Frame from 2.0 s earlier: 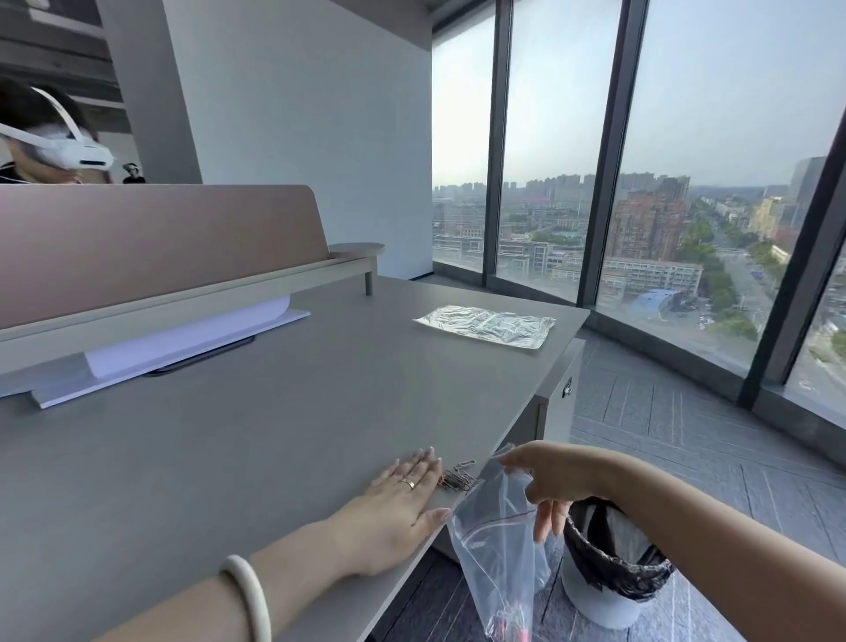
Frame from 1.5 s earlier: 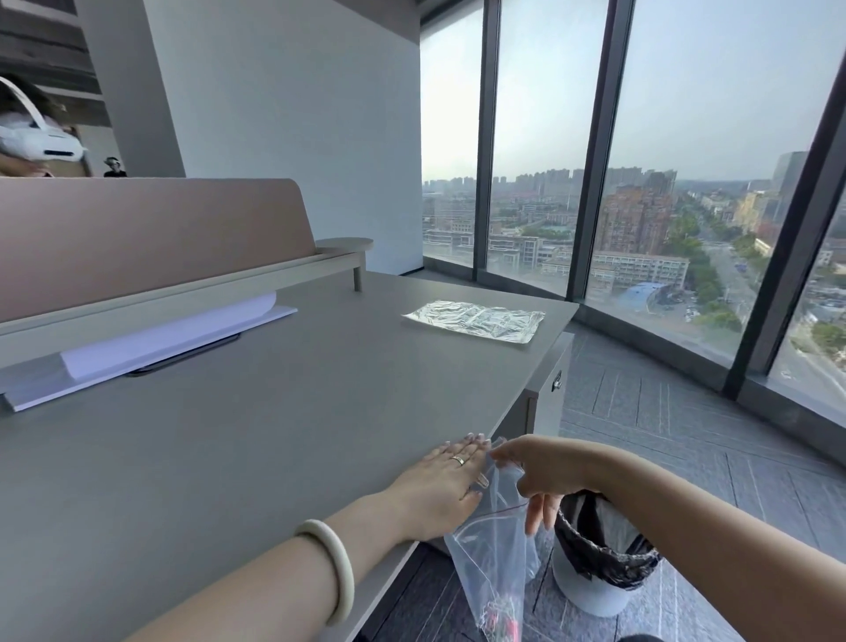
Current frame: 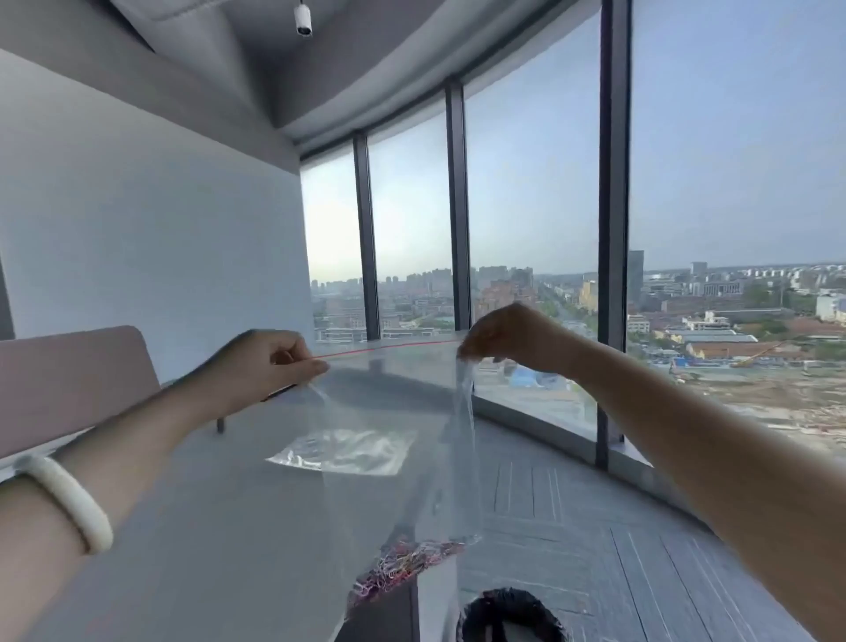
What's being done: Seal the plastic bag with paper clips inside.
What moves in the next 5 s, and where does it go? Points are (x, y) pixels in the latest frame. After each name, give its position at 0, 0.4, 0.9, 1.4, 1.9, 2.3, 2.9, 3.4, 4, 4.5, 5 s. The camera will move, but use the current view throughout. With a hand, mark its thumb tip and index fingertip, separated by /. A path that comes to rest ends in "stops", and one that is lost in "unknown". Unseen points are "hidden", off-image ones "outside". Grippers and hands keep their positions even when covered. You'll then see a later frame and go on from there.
colored paper clips: (400, 567) (192, 575) (132, 621) (108, 624) (106, 625) (106, 626) (103, 632) (105, 633) (114, 632) (122, 630) (125, 630)
clear zip bag with paper clips: (399, 466) (206, 462) (138, 520) (121, 528) (121, 531) (123, 531) (121, 532) (116, 527) (122, 529) stops
left hand: (327, 368)/(307, 381) (109, 347)/(121, 325) (34, 439)/(30, 439) (25, 440)/(19, 440) (33, 442)/(29, 445) (40, 438)/(38, 437) (53, 430)/(55, 438) (73, 422)/(70, 433) (135, 411)/(130, 417) (180, 405)/(174, 405) (174, 405)/(173, 408)
right hand: (462, 351)/(458, 353) (285, 333)/(291, 331) (146, 402)/(148, 370) (43, 427)/(49, 434) (47, 436)/(51, 440) (33, 442)/(46, 440) (70, 431)/(78, 424) (139, 419)/(145, 410) (168, 417)/(168, 406) (205, 402)/(216, 406) (191, 404)/(192, 408)

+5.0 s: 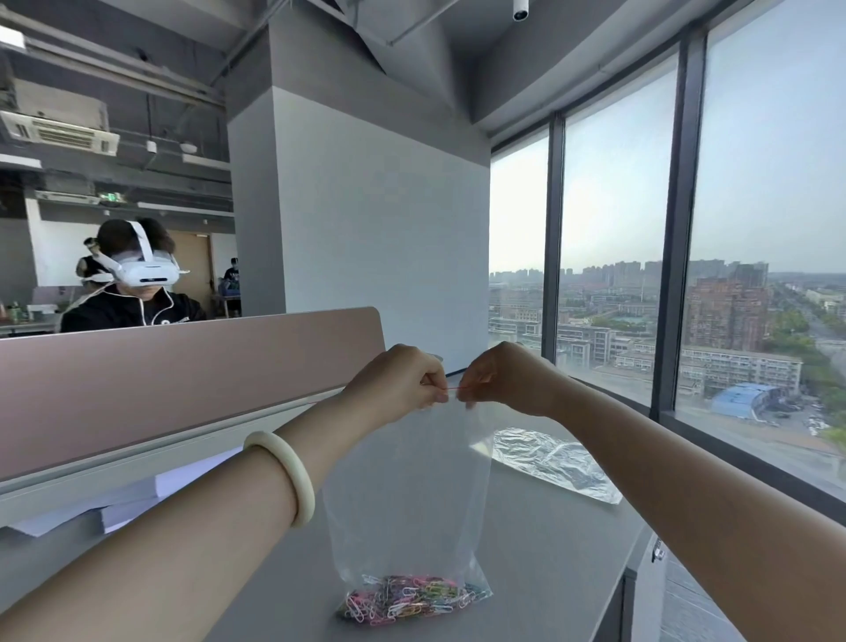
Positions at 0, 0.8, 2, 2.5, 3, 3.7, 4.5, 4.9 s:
colored paper clips: (410, 598) (410, 599) (418, 600) (418, 602) (420, 602) (421, 603) (403, 599) (357, 601)
clear zip bag with paper clips: (407, 503) (409, 503) (421, 501) (418, 502) (420, 502) (422, 502) (405, 494) (365, 510)
left hand: (443, 395)/(441, 397) (447, 390)/(446, 399) (403, 390)/(401, 399) (402, 394)/(400, 404) (396, 391)/(401, 403) (401, 390)/(399, 402) (343, 387)/(351, 401) (331, 429)/(334, 398)
right hand: (458, 397)/(457, 400) (450, 396)/(455, 405) (417, 378)/(416, 384) (415, 384)/(415, 391) (417, 382)/(414, 388) (420, 381)/(413, 390) (424, 374)/(428, 379) (374, 410)/(383, 430)

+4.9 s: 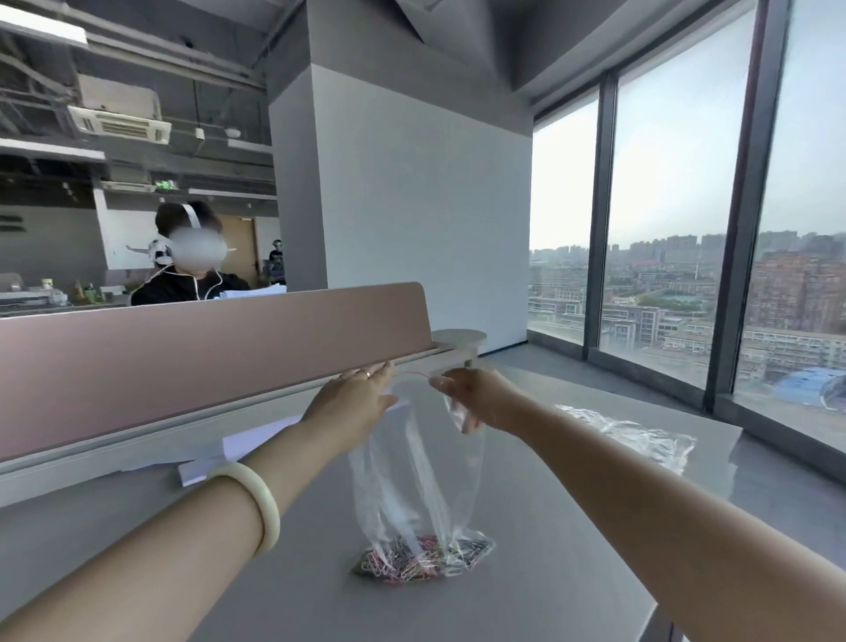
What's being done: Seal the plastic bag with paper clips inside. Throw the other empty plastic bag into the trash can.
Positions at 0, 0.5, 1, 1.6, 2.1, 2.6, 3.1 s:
clear zip bag with paper clips: (418, 477) (389, 459) hidden hidden hidden hidden hidden
empty clear zip bag: (586, 436) (586, 436) (603, 452) (628, 458) (706, 445) outside outside
left hand: (386, 397)/(388, 368) (600, 441)/(579, 421) (595, 423)/(553, 420) (590, 438)/(555, 413) (668, 407)/(619, 381) (829, 448)/(819, 417) outside
right hand: (428, 380)/(436, 400) (627, 443)/(630, 435) (618, 418)/(630, 403) (621, 416)/(624, 417) (723, 392)/(728, 391) outside outside

